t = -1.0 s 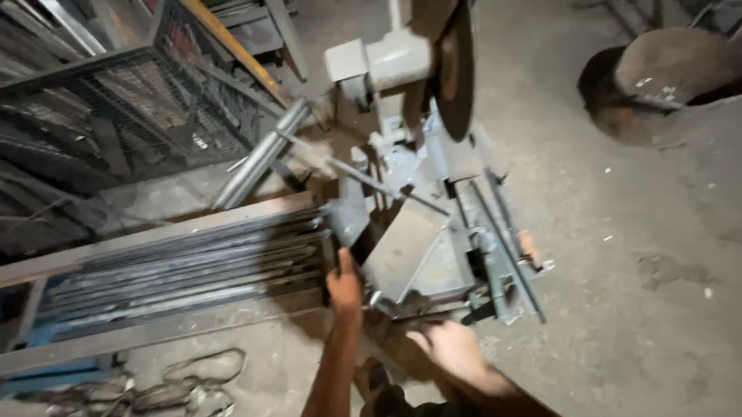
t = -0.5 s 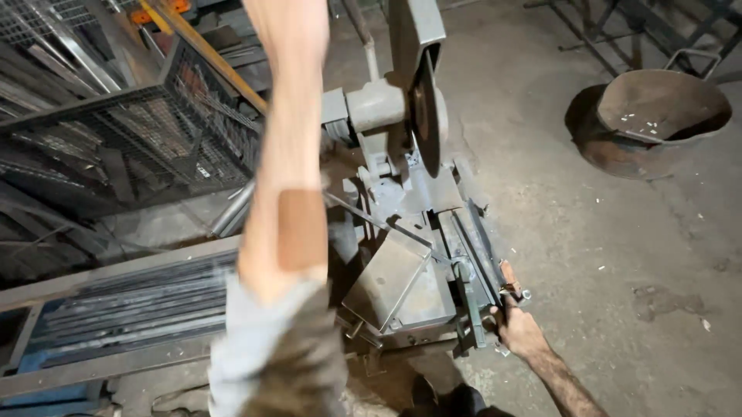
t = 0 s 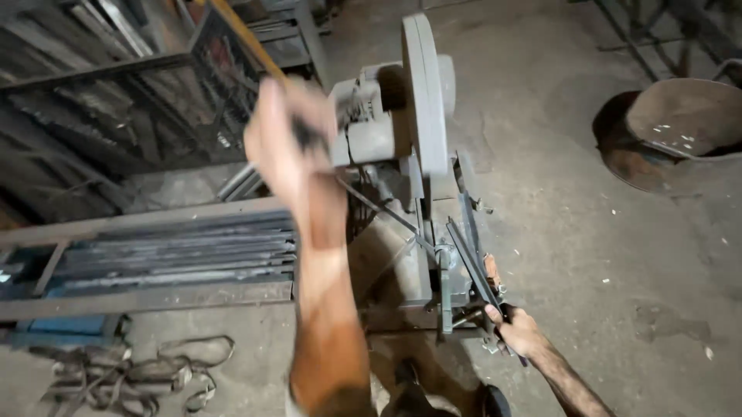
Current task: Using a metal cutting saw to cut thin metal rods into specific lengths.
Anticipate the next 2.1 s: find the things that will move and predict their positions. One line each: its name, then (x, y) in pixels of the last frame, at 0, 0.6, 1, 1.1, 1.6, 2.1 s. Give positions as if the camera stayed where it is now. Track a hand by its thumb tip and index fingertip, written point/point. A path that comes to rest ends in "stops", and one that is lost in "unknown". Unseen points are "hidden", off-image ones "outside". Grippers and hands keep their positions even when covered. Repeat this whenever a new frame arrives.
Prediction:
grey chop saw head with lever handle: (403, 114) (405, 156) (402, 158) (403, 158) (399, 150) (408, 155)
dark thin metal rods: (480, 280) (489, 280) (487, 285) (487, 288) (490, 291) (502, 293)
left hand: (283, 92)/(320, 112) (300, 350)/(354, 352) (324, 319)/(356, 322) (365, 284)/(358, 271) (397, 293)/(361, 274) (408, 299)/(364, 286)
right hand: (488, 308)/(495, 322) (514, 317)/(512, 317) (513, 321)/(506, 294) (507, 320)/(501, 293) (506, 306)/(497, 288) (518, 316)/(506, 285)

